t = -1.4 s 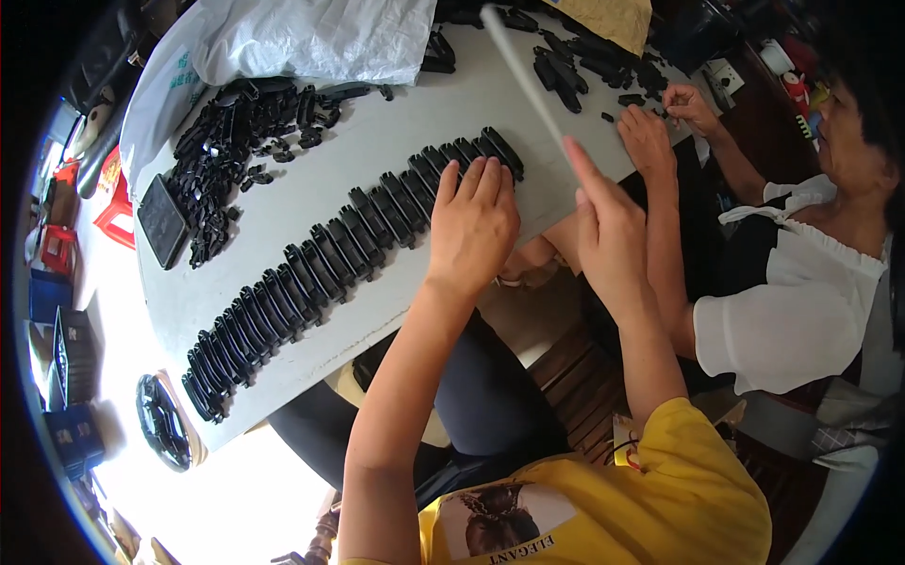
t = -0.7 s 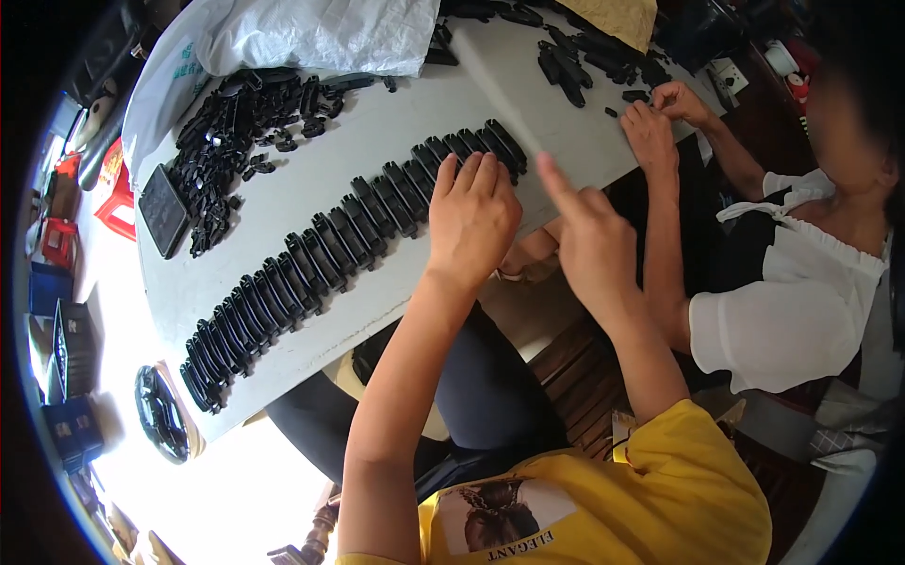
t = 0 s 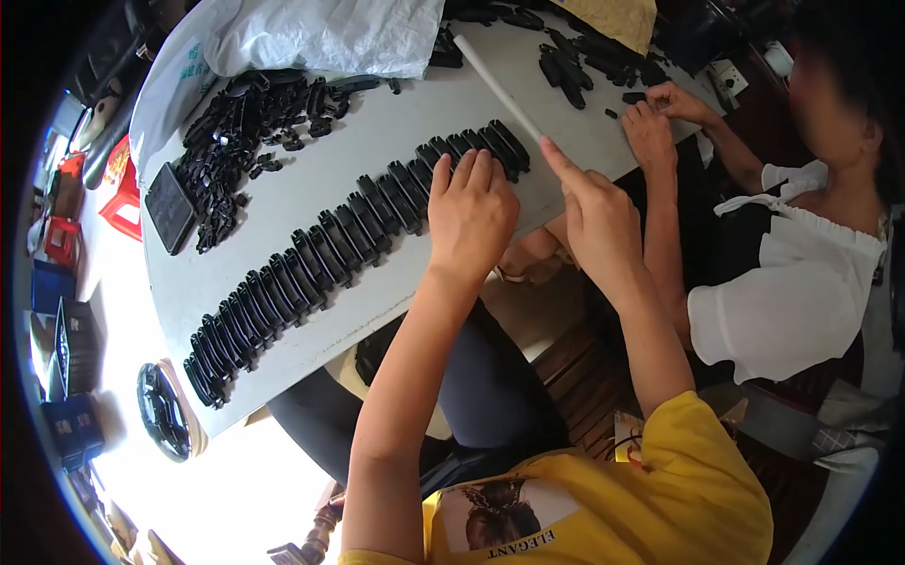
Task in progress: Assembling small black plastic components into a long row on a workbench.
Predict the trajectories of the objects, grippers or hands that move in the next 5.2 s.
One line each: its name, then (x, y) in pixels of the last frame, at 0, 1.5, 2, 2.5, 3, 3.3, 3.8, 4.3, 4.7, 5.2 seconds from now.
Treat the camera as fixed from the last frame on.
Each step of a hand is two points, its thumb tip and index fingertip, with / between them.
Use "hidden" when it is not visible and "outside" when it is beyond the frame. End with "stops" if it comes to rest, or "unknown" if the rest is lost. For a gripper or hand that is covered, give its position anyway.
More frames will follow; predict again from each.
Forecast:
white rod: (529, 124) (479, 150) (482, 140) (466, 161) (539, 156) (486, 180) (465, 151) (442, 160) (444, 170) (428, 181)
left hand: (497, 185)/(493, 161) (470, 198)/(456, 167) (461, 200)/(446, 169) (454, 218)/(441, 183) (447, 221)/(439, 184) (437, 239)/(430, 200) (441, 241)/(433, 205) (433, 238)/(419, 200) (430, 241)/(416, 204) (421, 249)/(408, 217)
right hand: (572, 191)/(545, 140) (534, 217)/(506, 160) (533, 216)/(500, 158) (518, 231)/(490, 176) (548, 216)/(529, 174) (527, 251)/(516, 205) (517, 252)/(496, 198) (501, 243)/(470, 189) (499, 240)/(468, 189) (484, 254)/(451, 203)

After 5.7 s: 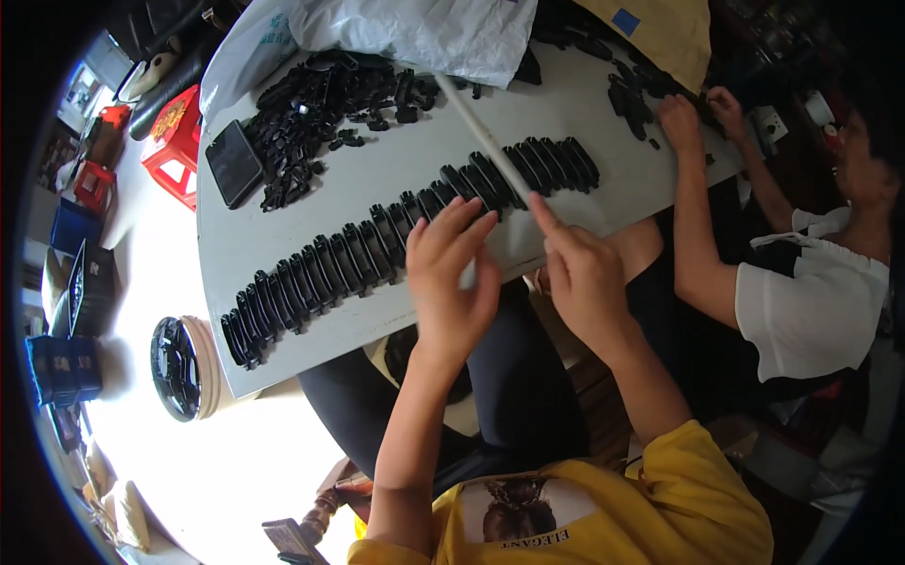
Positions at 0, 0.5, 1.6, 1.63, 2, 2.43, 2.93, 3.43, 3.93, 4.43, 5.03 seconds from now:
white rod: (506, 168) (499, 187) (437, 128) (436, 128) (426, 140) (431, 146) (441, 115) (498, 171) (493, 188) (489, 208) (501, 188)
left hand: (483, 260)/(482, 219) (412, 340)/(417, 307) (475, 242)/(470, 190) (476, 243)/(470, 191) (475, 246)/(471, 194) (473, 244)/(470, 192) (476, 244)/(473, 192) (474, 251)/(470, 204) (474, 255)/(469, 211) stops
right hand: (552, 246)/(534, 194) (549, 254)/(532, 209) (463, 172)/(450, 153) (465, 172)/(453, 155) (463, 174)/(454, 162) (463, 177)/(455, 168) (497, 162)/(468, 135) (552, 247)/(531, 196) (552, 254)/(525, 209) (543, 267)/(517, 224) (553, 266)/(537, 213)

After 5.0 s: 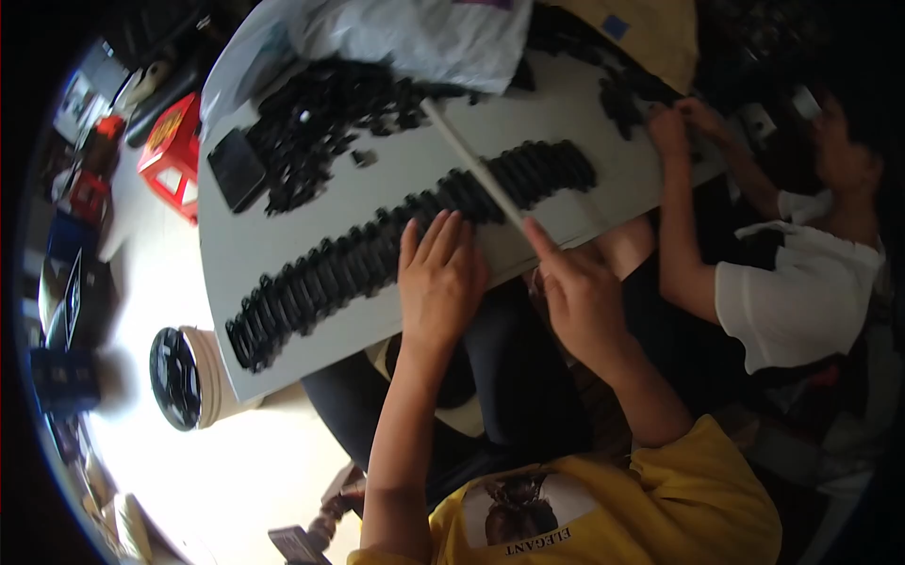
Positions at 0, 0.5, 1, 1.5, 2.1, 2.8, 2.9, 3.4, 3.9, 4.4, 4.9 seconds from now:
white rod: (498, 194) (500, 226) (480, 203) (456, 206) (408, 158) (396, 172) (398, 167) (441, 212) (456, 232) (335, 335) (326, 361)
left hand: (472, 252)/(464, 222) (466, 254)/(461, 227) (460, 254)/(452, 227) (452, 256)/(443, 235) (461, 256)/(443, 216) (460, 259)/(449, 216) (461, 257)/(450, 215) (455, 255)/(447, 224) (438, 274)/(430, 243) (385, 340)/(419, 351) (365, 379)/(398, 397)
right hand: (548, 266)/(532, 216) (545, 283)/(526, 240) (532, 269)/(512, 224) (517, 271)/(488, 225) (439, 199)/(430, 178) (446, 201)/(437, 189) (451, 198)/(435, 187) (516, 259)/(495, 209) (522, 281)/(501, 233) (456, 397)/(430, 362) (491, 270)/(474, 245)

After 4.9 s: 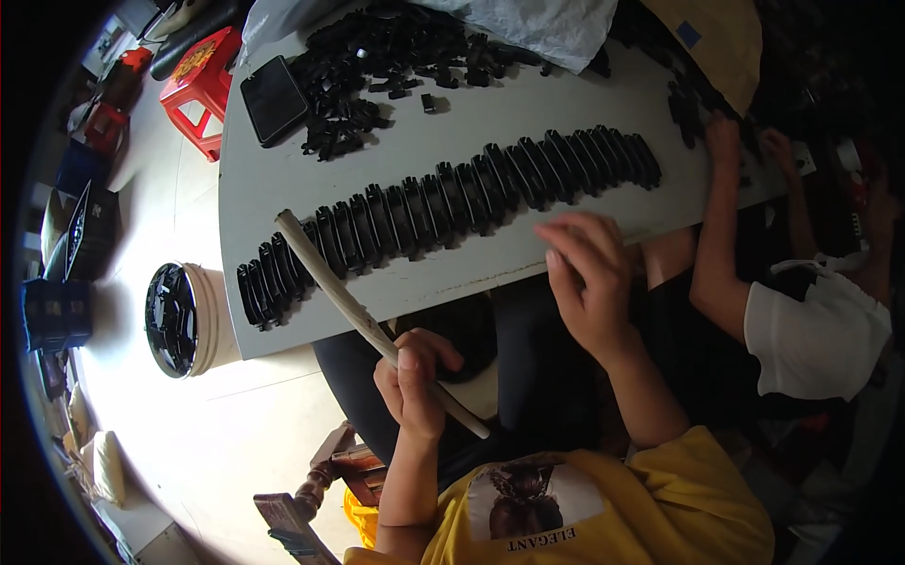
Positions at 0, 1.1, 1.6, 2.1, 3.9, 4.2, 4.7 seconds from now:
white rod: (371, 331) (530, 273) (694, 194) (656, 167) (573, 109) stops
long row of black plastic shells: (346, 234) (346, 234) (346, 234) (346, 234) (346, 234) (375, 233) (409, 225)
small black plastic clip: hidden hidden hidden hidden (463, 83) (449, 85) (406, 101)
left hand: (401, 351)/(429, 374) (525, 338)/(520, 361) (585, 201)/(574, 147) (590, 214)/(591, 154) (469, 283)/(485, 217) (312, 262)/(285, 217) (338, 269)/(309, 227)
right hand: (554, 251)/(543, 221) (561, 313)/(541, 277) (675, 155)/(660, 150) (636, 126)/(620, 121) (462, 82)/(451, 79) (456, 76)/(445, 74) (410, 98)/(411, 93)

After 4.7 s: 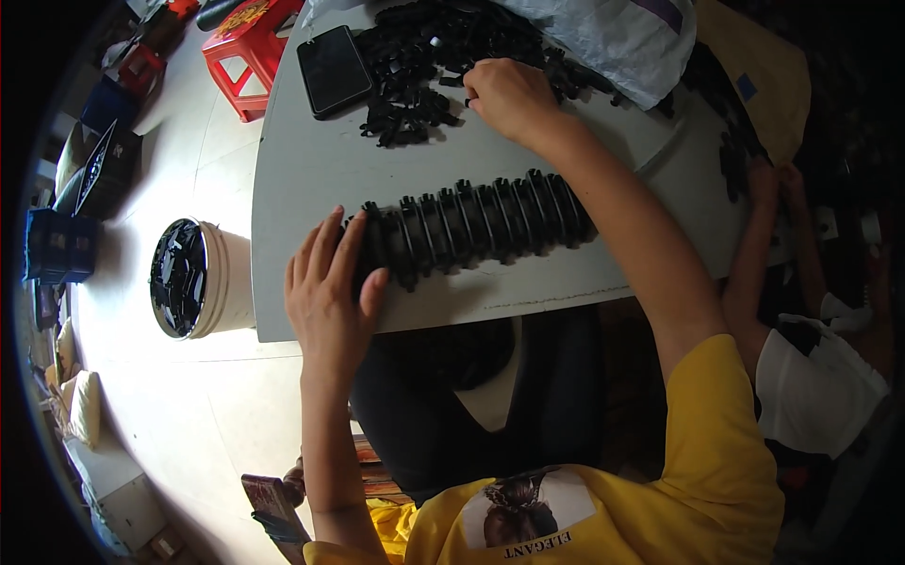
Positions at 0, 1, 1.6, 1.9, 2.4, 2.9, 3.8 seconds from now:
small black plastic clip: (470, 100) (584, 177) (578, 184) hidden hidden hidden hidden
small black plastic clip: hidden hidden hidden (486, 85) (552, 94) (567, 181) hidden
left hand: (381, 263)/(358, 213) (591, 272)/(592, 217) (589, 271)/(588, 216) unknown
right hand: (476, 99)/(478, 94) (590, 178)/(586, 168) (590, 166)/(580, 163) (492, 86)/(489, 79) (546, 104)/(546, 99) (579, 184)/(575, 173) (473, 80)/(488, 78)

